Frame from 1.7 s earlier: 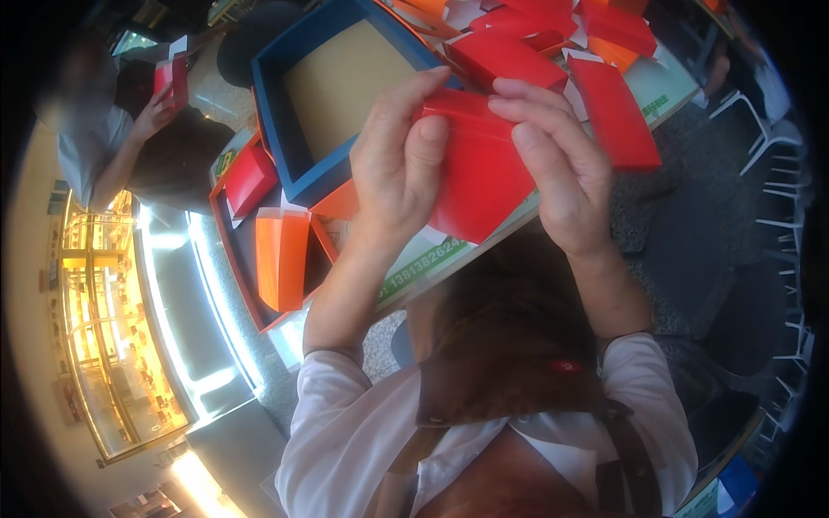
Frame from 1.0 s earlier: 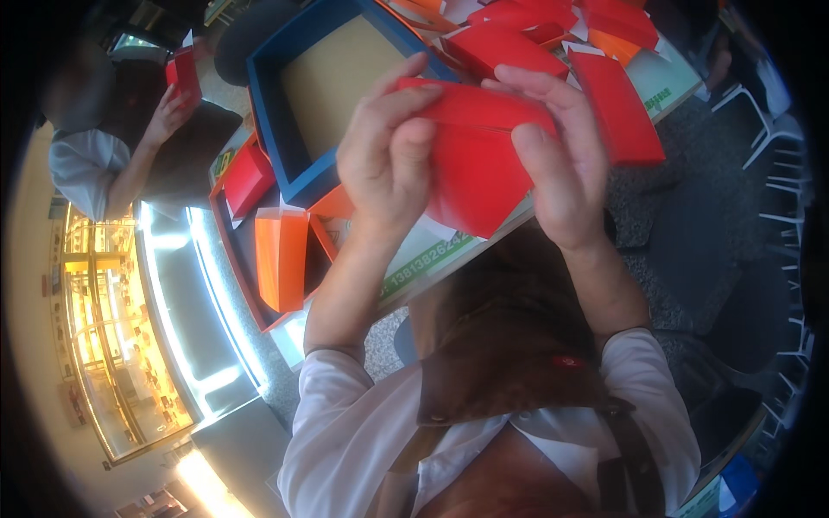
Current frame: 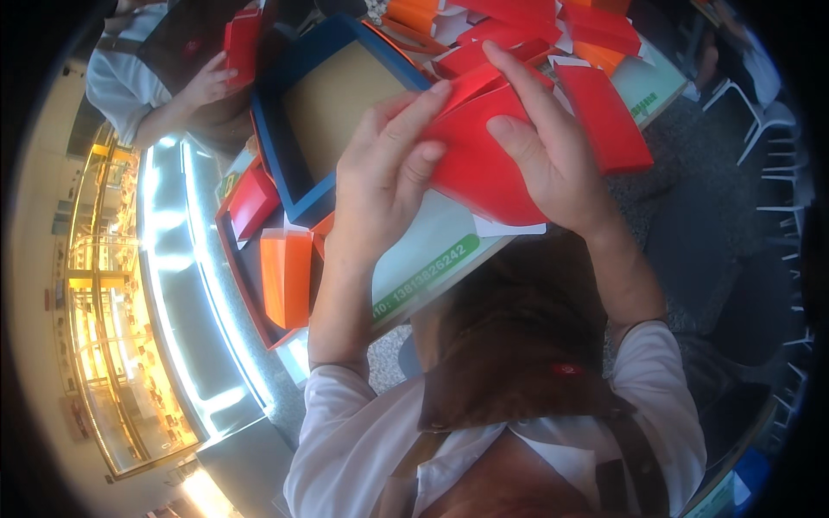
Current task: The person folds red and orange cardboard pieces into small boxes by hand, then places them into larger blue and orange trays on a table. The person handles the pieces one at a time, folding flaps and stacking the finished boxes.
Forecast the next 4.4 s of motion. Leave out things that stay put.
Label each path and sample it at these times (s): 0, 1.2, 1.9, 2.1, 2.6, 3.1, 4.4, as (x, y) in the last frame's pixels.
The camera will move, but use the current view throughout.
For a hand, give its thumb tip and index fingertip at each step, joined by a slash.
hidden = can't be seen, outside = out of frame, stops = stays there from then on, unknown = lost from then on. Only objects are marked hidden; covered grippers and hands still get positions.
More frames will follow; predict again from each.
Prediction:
red cardboard folding box: (484, 145) (472, 158) (457, 160) (466, 187) (494, 245) (495, 236) (542, 199)
left hand: (447, 148)/(442, 93) (433, 170)/(414, 92) (433, 211)/(406, 151) (433, 240)/(399, 191) (465, 284)/(446, 236) (472, 280)/(451, 223) (337, 149)/(297, 148)
right hand: (493, 135)/(491, 58) (484, 198)/(499, 114) (481, 201)/(495, 119) (493, 226)/(497, 149) (561, 281)/(530, 220) (552, 242)/(547, 195) (582, 189)/(572, 143)

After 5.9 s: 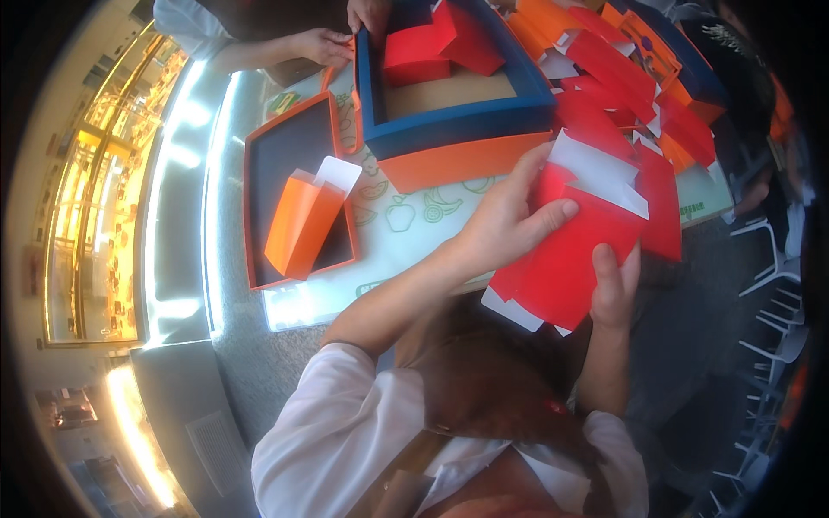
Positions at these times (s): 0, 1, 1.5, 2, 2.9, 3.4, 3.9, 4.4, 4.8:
red cardboard folding box: (570, 246) (569, 237) (577, 237) (566, 236) (510, 228) (509, 232) (511, 232) (515, 228) (531, 226)
left hand: (577, 208)/(558, 150) (550, 175)/(523, 122) (498, 153)/(488, 123) (483, 129)/(474, 102) (476, 119)/(474, 98) (480, 137)/(471, 132) (485, 133)/(481, 131) (492, 115)/(491, 119) (525, 134)/(533, 140)
right hand: (604, 246)/(612, 201) (612, 232)/(615, 196) (620, 232)/(621, 202) (601, 220)/(601, 193) (527, 186)/(547, 163) (530, 191)/(550, 167) (540, 187)/(553, 165) (551, 202)/(544, 181) (560, 205)/(560, 179)

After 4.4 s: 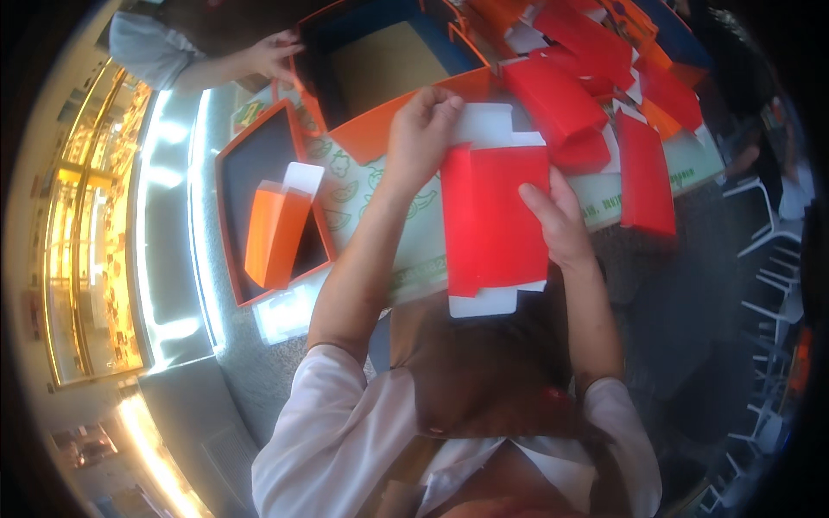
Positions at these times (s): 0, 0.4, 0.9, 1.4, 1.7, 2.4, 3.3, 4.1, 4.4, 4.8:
red cardboard folding box: (495, 215) (510, 213) (515, 226) (508, 263) (508, 264) (508, 267) (507, 272) (507, 272) (508, 268) (511, 264)
left hand: (457, 100)/(458, 103) (491, 116)/(503, 121) (485, 131)/(503, 132) (485, 185)/(498, 186) (493, 190)/(505, 193) (503, 193)/(512, 187) (504, 210)/(518, 209) (513, 246)/(521, 200) (513, 232)/(511, 182) (510, 224)/(516, 187)
right hand: (530, 184)/(522, 162) (539, 187)/(537, 158) (565, 192)/(559, 155) (565, 217)/(542, 204) (563, 216)/(549, 195) (557, 214)/(539, 207) (553, 216)/(532, 211) (553, 217)/(535, 212) (555, 211)/(537, 203) (551, 211)/(543, 198)

